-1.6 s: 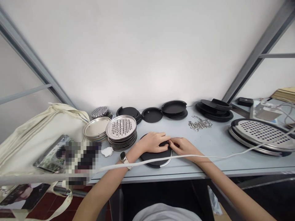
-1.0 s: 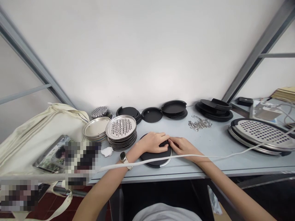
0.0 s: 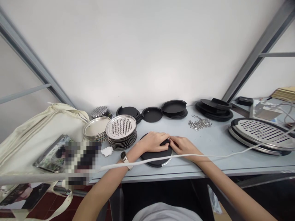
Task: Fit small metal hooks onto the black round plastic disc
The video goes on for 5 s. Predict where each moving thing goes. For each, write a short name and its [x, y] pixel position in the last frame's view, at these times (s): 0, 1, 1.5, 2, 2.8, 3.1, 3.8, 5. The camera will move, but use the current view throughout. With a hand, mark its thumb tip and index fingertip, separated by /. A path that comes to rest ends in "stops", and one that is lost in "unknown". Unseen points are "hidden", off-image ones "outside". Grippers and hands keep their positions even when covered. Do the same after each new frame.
left hand: [168, 144]/[167, 142] [168, 143]/[166, 142] [168, 142]/[167, 142] [168, 142]/[167, 142] [166, 141]/[168, 135] [167, 145]/[169, 139] [168, 144]/[167, 141] [168, 144]/[167, 142]
right hand: [170, 141]/[172, 147] [170, 141]/[172, 145] [170, 140]/[173, 145] [170, 139]/[172, 145] [173, 136]/[175, 141] [170, 139]/[170, 143] [170, 141]/[173, 149] [170, 142]/[172, 145]

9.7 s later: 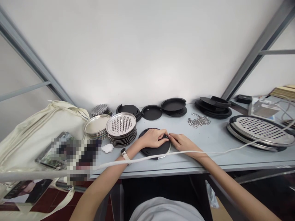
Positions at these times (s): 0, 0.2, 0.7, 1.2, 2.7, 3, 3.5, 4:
left hand: [168, 140]/[165, 138] [168, 140]/[165, 138] [168, 140]/[165, 138] [167, 140]/[165, 138] [167, 138]/[169, 135] [168, 138]/[169, 135] [167, 138]/[172, 134] [166, 139]/[173, 132]

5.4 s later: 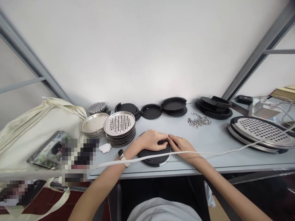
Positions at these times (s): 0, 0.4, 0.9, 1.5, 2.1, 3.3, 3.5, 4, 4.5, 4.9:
left hand: [166, 143]/[164, 143] [165, 143]/[160, 143] [166, 142]/[169, 136] [166, 142]/[166, 139] [166, 142]/[166, 139] [166, 142]/[166, 138] [166, 142]/[165, 139] [166, 142]/[164, 138] [166, 142]/[165, 140] [166, 143]/[165, 141]

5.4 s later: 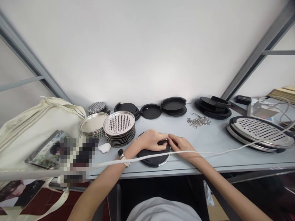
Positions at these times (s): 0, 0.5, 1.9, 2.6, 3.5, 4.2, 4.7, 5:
black round plastic disc with metal rim: [153, 151] [153, 151] [154, 148] [151, 136] stops
left hand: [166, 144]/[164, 142] [165, 144]/[162, 143] [166, 140]/[164, 139] [161, 130]/[159, 131] stops
right hand: [168, 139]/[170, 145] [168, 140]/[167, 144] [168, 137]/[170, 143] [163, 128]/[168, 132] [163, 129]/[168, 132] [163, 128]/[171, 132] [163, 125]/[166, 130] [163, 124]/[166, 130]

